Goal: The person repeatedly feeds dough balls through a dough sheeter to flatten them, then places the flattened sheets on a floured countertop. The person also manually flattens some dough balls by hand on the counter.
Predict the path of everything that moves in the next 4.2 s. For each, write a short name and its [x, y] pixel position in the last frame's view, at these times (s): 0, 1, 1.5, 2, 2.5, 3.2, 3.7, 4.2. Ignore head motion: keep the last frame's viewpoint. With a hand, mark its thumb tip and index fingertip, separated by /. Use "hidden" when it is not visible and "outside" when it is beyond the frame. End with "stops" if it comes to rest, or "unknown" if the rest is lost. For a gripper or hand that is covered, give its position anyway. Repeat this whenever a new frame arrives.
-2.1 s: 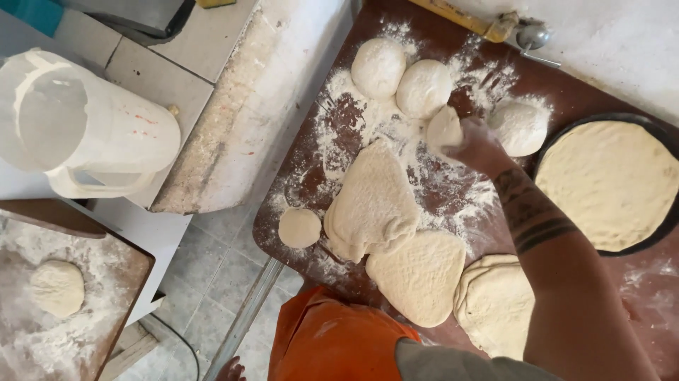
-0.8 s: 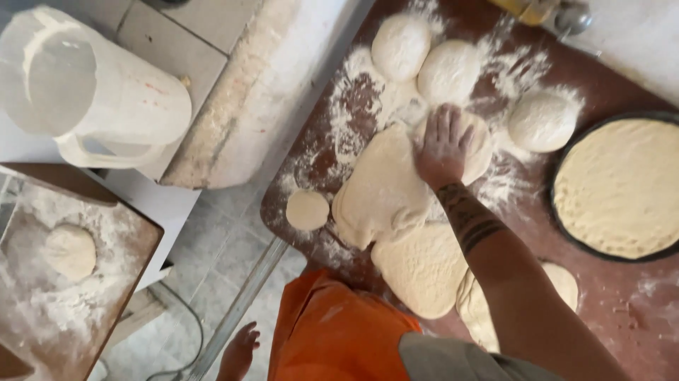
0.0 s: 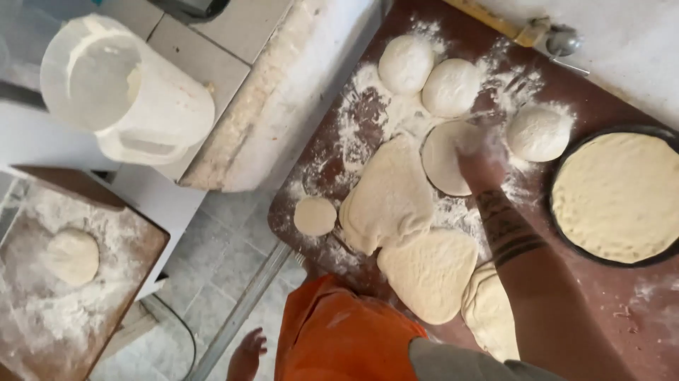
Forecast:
round pale dough piece: [452, 157] [461, 152] [466, 164] [458, 167] [457, 200] stops
round pale dough piece: [451, 88] [451, 88] [451, 88] [451, 88] [451, 88] [450, 82] [430, 121] [436, 122]
left hand: [257, 338]/[264, 328] [256, 330]/[262, 321] [255, 335]/[262, 325] [259, 328]/[263, 319] [258, 356]/[263, 351] [251, 345]/[257, 338] [255, 328]/[261, 320] [253, 339]/[261, 330]
right hand: [453, 142]/[491, 122] [470, 165]/[467, 152] [486, 162]/[504, 136] [440, 165]/[470, 146] [458, 143]/[464, 137] [459, 82]/[466, 56] [403, 117]/[418, 92] [413, 117]/[440, 90]

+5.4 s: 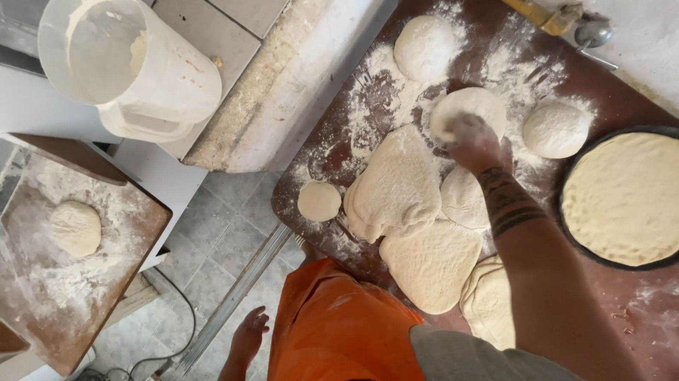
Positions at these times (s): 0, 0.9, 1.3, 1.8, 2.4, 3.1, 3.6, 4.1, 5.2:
round pale dough piece: [468, 116] [458, 125] [462, 129] stops
round pale dough piece: [424, 49] [424, 49] [420, 48] [423, 25] [401, 85] [400, 85] [399, 89] [402, 97] [413, 72]
left hand: [262, 317]/[266, 309] [260, 312]/[264, 305] [256, 328]/[260, 322] [255, 321]/[260, 315] [256, 319]/[261, 312] [255, 326]/[259, 319] [261, 337]/[266, 329] [258, 326]/[268, 314] [259, 318]/[267, 310]
right hand: [447, 132]/[448, 126] [430, 115]/[456, 90] [443, 24]/[447, 48] [421, 33]/[436, 13] [422, 66]/[425, 39] [356, 75]/[374, 49] [377, 67]/[405, 34] [396, 89]/[422, 84] [435, 51]/[435, 47]

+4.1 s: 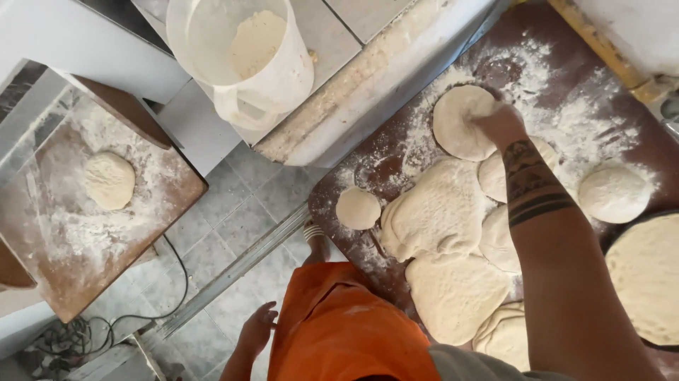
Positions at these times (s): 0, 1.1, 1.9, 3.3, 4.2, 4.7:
round pale dough piece: [466, 123] [491, 103] [473, 120] [482, 122] stops
round pale dough piece: [614, 192] [614, 192] [614, 192] [619, 193] [614, 150] [612, 146]
right hand: [463, 115]/[489, 114] [520, 89]/[523, 85] [440, 94]/[474, 69] [645, 175]/[663, 180] [635, 138]/[661, 141] [572, 123]/[597, 106]

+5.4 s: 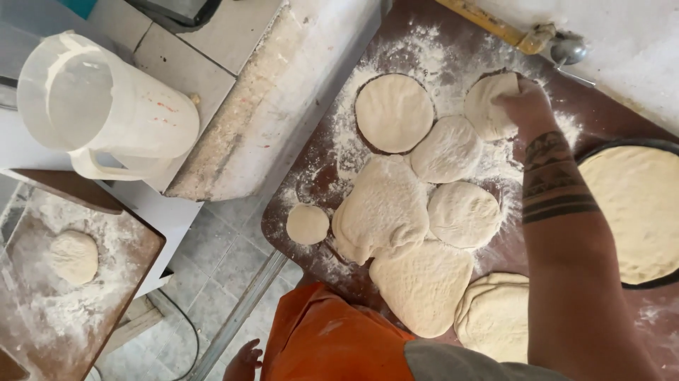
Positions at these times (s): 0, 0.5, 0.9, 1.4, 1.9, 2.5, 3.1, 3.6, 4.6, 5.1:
round pale dough piece: [464, 215] [464, 215] [464, 215] [464, 215] [464, 215] [464, 215] [464, 215] [466, 215] [205, 250] [69, 270]
round pale dough piece: [446, 149] [446, 149] [446, 149] [446, 149] [446, 149] [446, 149] [429, 186] [367, 244] hidden hidden
round pale dough piece: [494, 105] [459, 86] [459, 83] [446, 85] [447, 92] [449, 154] [427, 184] [371, 243] [59, 328] [35, 328]
left hand: [252, 350]/[259, 340] [252, 343]/[263, 334] [254, 344]/[259, 329] [249, 351]/[257, 339] [246, 361]/[252, 353] [255, 335]/[262, 324] [324, 234]/[343, 219] [336, 226]/[369, 214] [34, 355]/[55, 319] [66, 330]/[66, 330]
right hand: [494, 102]/[497, 91] [487, 89]/[494, 71] [434, 79]/[464, 55] [430, 77]/[458, 48] [456, 94]/[459, 84] [462, 152]/[486, 145] [433, 182]/[441, 160] [499, 209]/[517, 214] [206, 268]/[212, 241] [63, 267]/[70, 244]

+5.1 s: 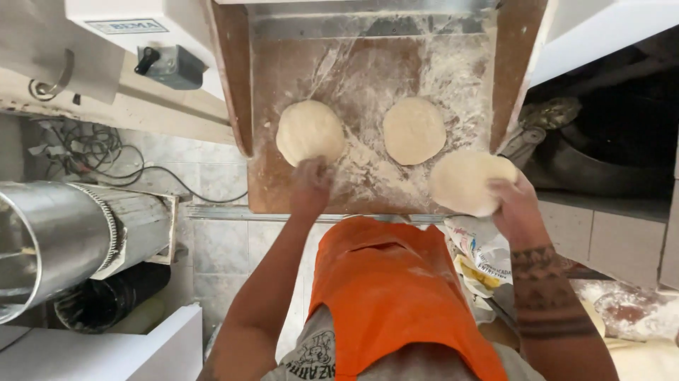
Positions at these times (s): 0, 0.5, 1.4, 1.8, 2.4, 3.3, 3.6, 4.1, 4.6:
round pale dough piece: [472, 182] [457, 165] stops
flattened pale dough piece: [414, 131] [431, 121] [412, 136] outside outside [400, 29] [411, 44] [408, 80] [396, 117]
left hand: [333, 169]/[325, 164] [437, 128]/[439, 99] [399, 134]/[389, 122] outside [344, 61]/[345, 66] [358, 24]/[354, 32] [372, 81]/[369, 87] [362, 134]/[356, 136] [407, 156]/[408, 147]
right hand: [485, 183]/[493, 162] [447, 138]/[467, 117] [416, 132]/[427, 118] outside [439, 59]/[437, 65] [424, 41]/[430, 53] [443, 75]/[447, 82] [420, 124]/[421, 131] [451, 171]/[464, 144]

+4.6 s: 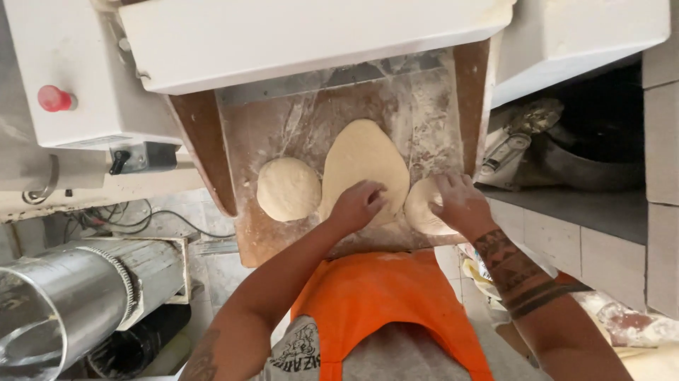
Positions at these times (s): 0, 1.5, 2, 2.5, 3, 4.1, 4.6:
round pale dough piece: [433, 205] outside outside outside [354, 88] [362, 184] [362, 180]
left hand: [384, 200]/[384, 190] outside [315, 111]/[319, 110] [344, 78]/[334, 73] [352, 127]/[347, 124] [332, 211]/[327, 211] [347, 202]/[332, 203]
right hand: [431, 207]/[438, 181] outside [386, 89]/[390, 88] [384, 46]/[379, 51] [373, 61]/[380, 61] [404, 212]/[407, 202] [386, 182]/[392, 187]

